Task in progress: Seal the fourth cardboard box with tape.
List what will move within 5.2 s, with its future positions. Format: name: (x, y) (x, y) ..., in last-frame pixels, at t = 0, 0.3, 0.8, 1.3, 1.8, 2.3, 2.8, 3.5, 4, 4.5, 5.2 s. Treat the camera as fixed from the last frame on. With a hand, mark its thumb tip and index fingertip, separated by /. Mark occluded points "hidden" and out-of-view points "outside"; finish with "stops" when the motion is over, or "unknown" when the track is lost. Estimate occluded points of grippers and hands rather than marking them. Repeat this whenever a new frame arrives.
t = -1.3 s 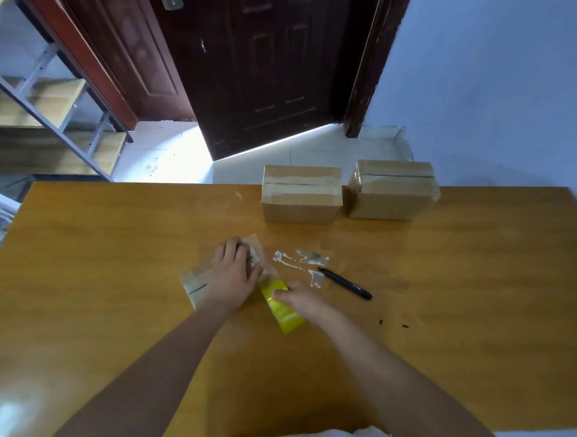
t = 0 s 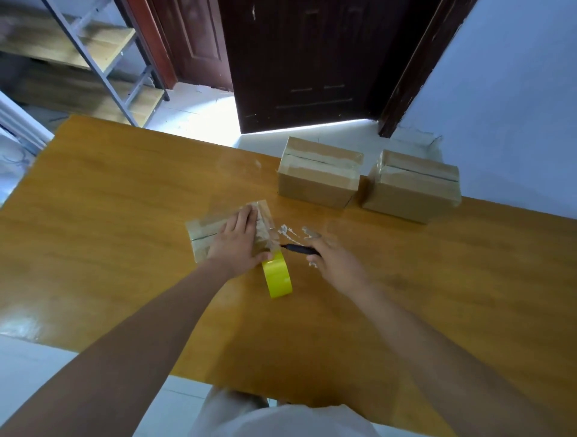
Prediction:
black pen-shaped cutter: (304, 250) (288, 246) (318, 251) hidden hidden hidden hidden (317, 268) stops
left hand: (274, 252)/(252, 203) (274, 249)/(252, 203) (281, 258)/(251, 203) (280, 257)/(251, 201) (280, 260)/(251, 202) (270, 236)/(254, 201) (263, 253)/(250, 217) stops
right hand: (308, 251)/(306, 243) (295, 245)/(296, 240) (327, 255)/(325, 246) (291, 237)/(296, 224) (278, 237)/(286, 217) (284, 236)/(278, 222) (270, 220)/(261, 217) (260, 203)/(259, 203) (276, 215)/(265, 215) (282, 230)/(269, 220) (288, 230)/(279, 224)

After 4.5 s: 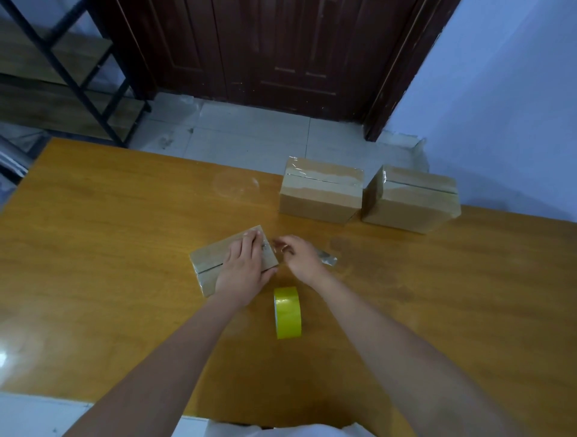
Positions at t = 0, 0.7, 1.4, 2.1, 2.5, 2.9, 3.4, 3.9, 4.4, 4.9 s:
small cardboard box: (234, 261) (234, 261) (234, 262) (231, 259) (239, 250) (271, 239) (309, 232) (303, 238) stops
yellow tape roll: (288, 313) (288, 313) (288, 313) (288, 313) (288, 313) (288, 313) (288, 313) (288, 313) (288, 313) (295, 294)
left hand: (272, 277)/(252, 240) (273, 278)/(252, 240) (272, 279)/(253, 241) (269, 284)/(256, 242) (242, 235)/(223, 209) (250, 242)/(241, 229) (285, 230)/(274, 219) (264, 268)/(266, 286) (296, 290)/(281, 297) (299, 302)/(293, 291)
right hand: (288, 252)/(273, 243) (293, 253)/(284, 246) (282, 258)/(281, 258) (277, 252)/(274, 263) (268, 251)/(273, 256) (301, 248)/(295, 256) (333, 240)/(331, 246) (336, 259)/(320, 279) (321, 256)/(326, 263) (344, 284)/(339, 282)

